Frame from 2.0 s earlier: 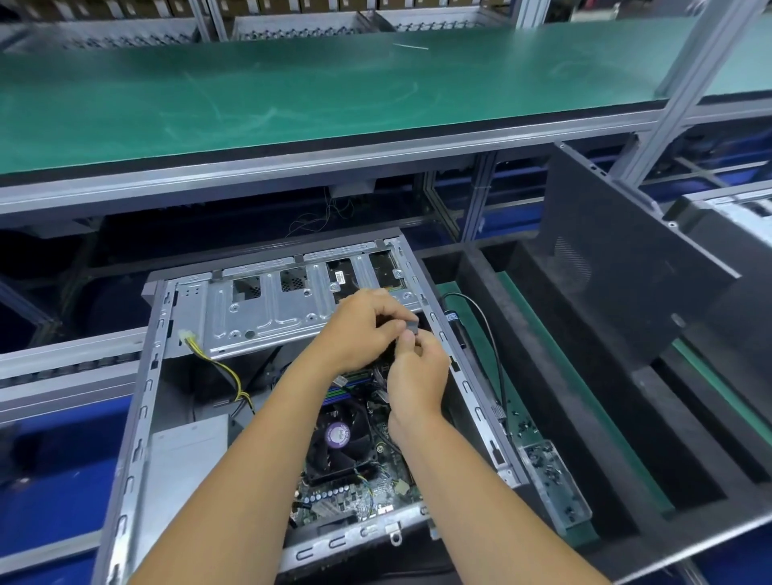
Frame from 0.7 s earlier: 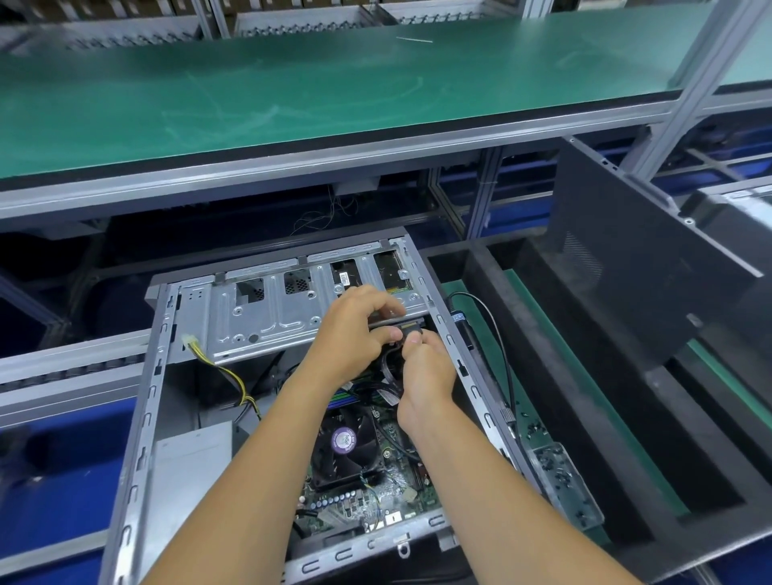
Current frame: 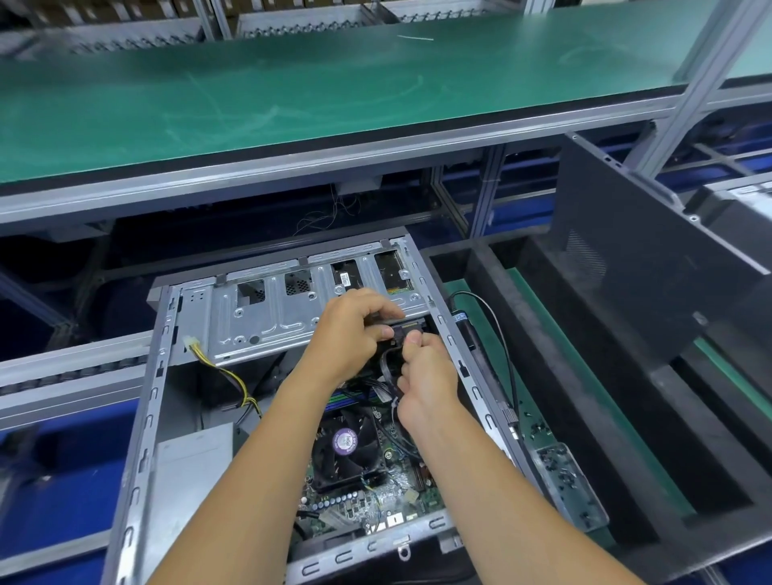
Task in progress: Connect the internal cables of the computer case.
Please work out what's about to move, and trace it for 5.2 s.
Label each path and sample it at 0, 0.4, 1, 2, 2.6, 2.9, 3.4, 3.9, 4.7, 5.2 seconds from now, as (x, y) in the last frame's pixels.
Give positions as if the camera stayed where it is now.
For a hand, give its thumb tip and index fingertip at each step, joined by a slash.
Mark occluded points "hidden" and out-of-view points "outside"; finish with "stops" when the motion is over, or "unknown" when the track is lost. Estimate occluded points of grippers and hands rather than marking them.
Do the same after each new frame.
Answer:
left hand: (387, 328)/(402, 316) (391, 326)/(402, 315) (399, 323)/(403, 315) (379, 337)/(385, 341) (378, 337)/(383, 350) (383, 340)/(382, 348) (383, 340)/(382, 345) (384, 340)/(384, 343) (383, 333)/(387, 340) (369, 338)/(384, 346)

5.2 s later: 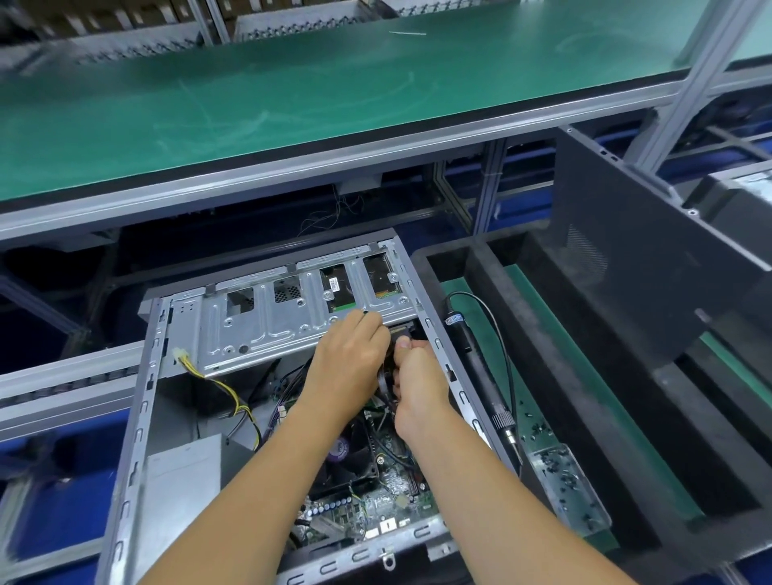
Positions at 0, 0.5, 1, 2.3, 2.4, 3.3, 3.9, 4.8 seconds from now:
black cable bundle with white zip tie: (387, 380) (380, 383) (378, 386) (386, 408) (380, 407) (391, 401) (397, 389) (388, 388)
left hand: (359, 345)/(373, 353) (362, 326)/(367, 346) (360, 338)/(371, 318) (334, 387)/(350, 396) (343, 391)/(355, 386) (346, 421)/(307, 424) (372, 373)/(382, 358) (371, 375)/(377, 365)
right hand: (399, 345)/(392, 349) (376, 333)/(385, 349) (380, 342)/(389, 352) (404, 374)/(404, 365) (401, 386)/(396, 378) (384, 375)/(391, 384) (399, 357)/(394, 358) (400, 337)/(389, 348)

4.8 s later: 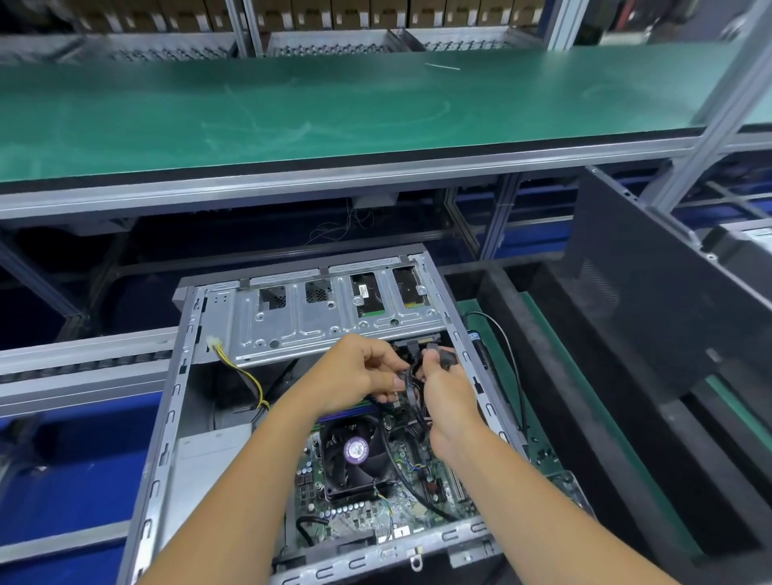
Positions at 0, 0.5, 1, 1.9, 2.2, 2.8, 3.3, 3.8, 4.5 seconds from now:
black cable bundle with white zip tie: (414, 396) (404, 388) (382, 371) (365, 394) (358, 401) (390, 385) (348, 395) (361, 404) (374, 383)
left hand: (398, 381)/(406, 372) (379, 345)/(386, 354) (366, 315)/(376, 320) (309, 353)/(313, 362) (358, 411)/(330, 359) (338, 403)/(344, 409) (310, 399)/(313, 392) (336, 397)/(351, 392) (354, 396)/(346, 394)
right hand: (427, 347)/(416, 357) (393, 372)/(376, 394) (424, 331)/(368, 368) (375, 411)/(356, 392) (365, 402)/(351, 404) (383, 388)/(375, 389) (362, 414)/(359, 394) (372, 394)/(364, 393) (393, 369)/(388, 380)

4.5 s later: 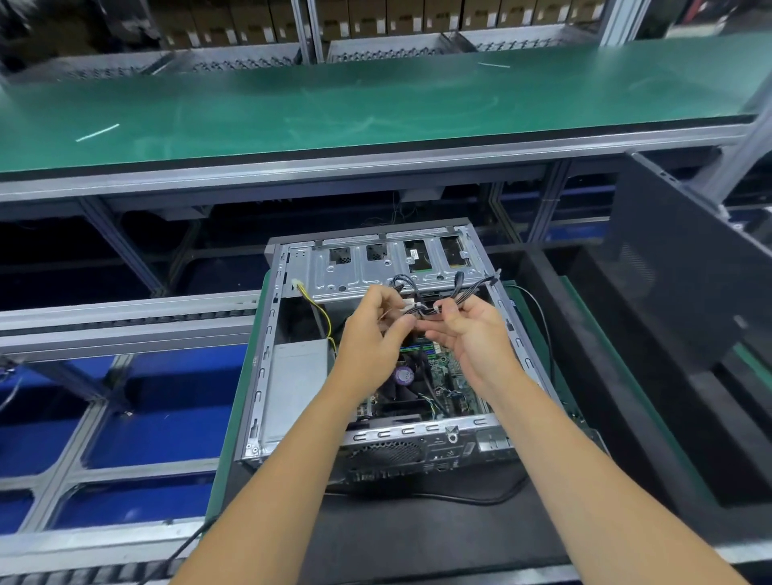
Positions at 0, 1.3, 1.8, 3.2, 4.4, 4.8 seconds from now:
black cable bundle with white zip tie: (425, 306) (425, 317) (420, 315) (429, 317) (439, 330) (438, 354)
left hand: (409, 315)/(404, 308) (408, 316)/(411, 314) (409, 322)/(405, 324) (414, 311)/(425, 305) (428, 329)/(423, 324) (433, 360)/(432, 357)
right hand: (440, 299)/(435, 307) (436, 311)/(424, 307) (432, 315)/(417, 305) (447, 299)/(440, 303) (446, 285)/(450, 297) (483, 287)/(472, 302)

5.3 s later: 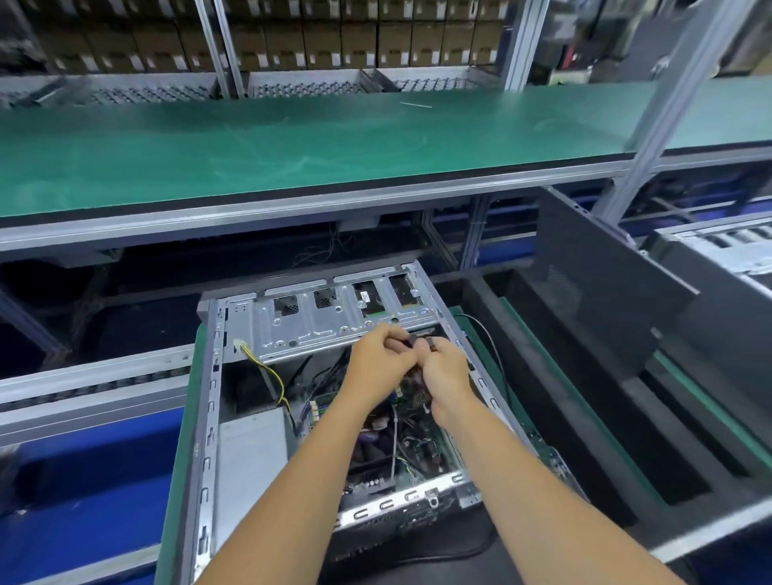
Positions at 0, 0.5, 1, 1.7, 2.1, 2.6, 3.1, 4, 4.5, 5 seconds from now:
left hand: (415, 348)/(415, 342) (407, 351)/(404, 365) (407, 351)/(412, 357) (419, 322)/(415, 320) (423, 322)/(416, 326) stops
right hand: (418, 343)/(407, 351) (416, 343)/(420, 333) (429, 338)/(422, 336) (429, 337)/(422, 335) (431, 335)/(421, 333) (426, 339)/(417, 337) (421, 342)/(419, 339) (421, 342)/(412, 341) stops

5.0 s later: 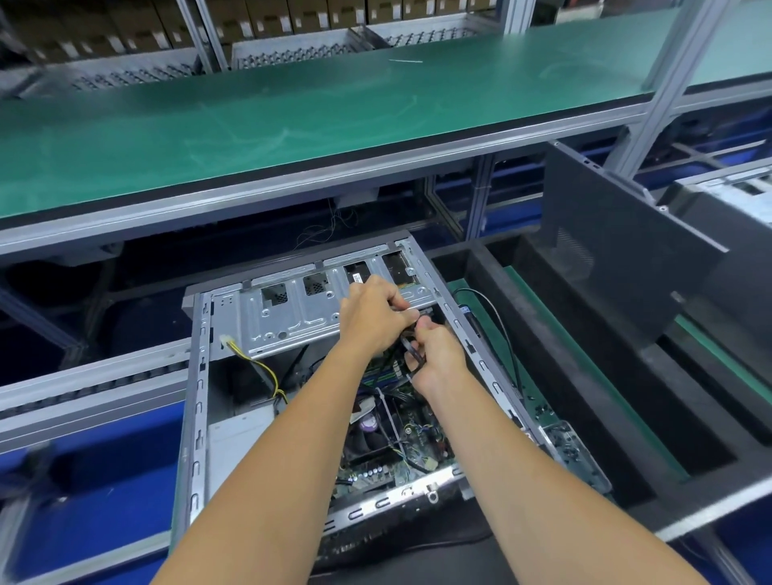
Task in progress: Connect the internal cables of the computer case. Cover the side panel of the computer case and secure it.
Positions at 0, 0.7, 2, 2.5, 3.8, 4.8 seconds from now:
black cable bundle with white zip tie: (411, 352) (411, 345) (387, 352) stops
left hand: (419, 307)/(406, 311) (411, 306)/(410, 309) (261, 406)/(272, 399) (50, 527)/outside unknown
right hand: (418, 320)/(407, 325) (430, 310)/(433, 324) (309, 403)/(304, 427) (103, 530)/outside unknown

